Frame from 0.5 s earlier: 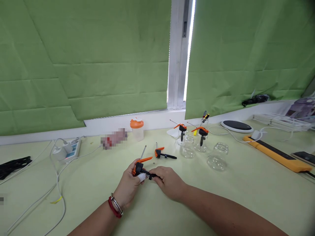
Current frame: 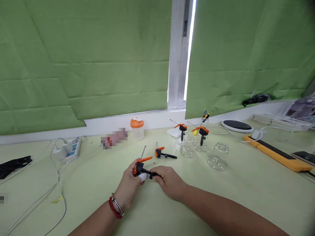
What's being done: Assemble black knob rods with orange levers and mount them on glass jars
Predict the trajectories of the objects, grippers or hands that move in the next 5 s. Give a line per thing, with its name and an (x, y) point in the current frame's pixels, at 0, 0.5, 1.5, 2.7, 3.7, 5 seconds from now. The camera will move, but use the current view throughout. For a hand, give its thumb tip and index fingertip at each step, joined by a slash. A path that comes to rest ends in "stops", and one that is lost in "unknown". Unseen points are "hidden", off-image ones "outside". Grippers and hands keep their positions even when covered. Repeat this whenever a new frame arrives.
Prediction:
black knob rod with orange lever: (141, 168) (142, 169) (144, 167) (147, 176) (145, 189) (146, 192)
left hand: (148, 174)/(142, 158) (148, 174)/(145, 160) (147, 171)/(141, 158) (156, 197)/(148, 157) (147, 181)/(150, 168) (149, 179)/(153, 179)
right hand: (156, 177)/(149, 176) (157, 178)/(150, 181) (151, 177)/(149, 173) (149, 181)/(147, 177) (160, 168)/(157, 172) (149, 184)/(148, 182)

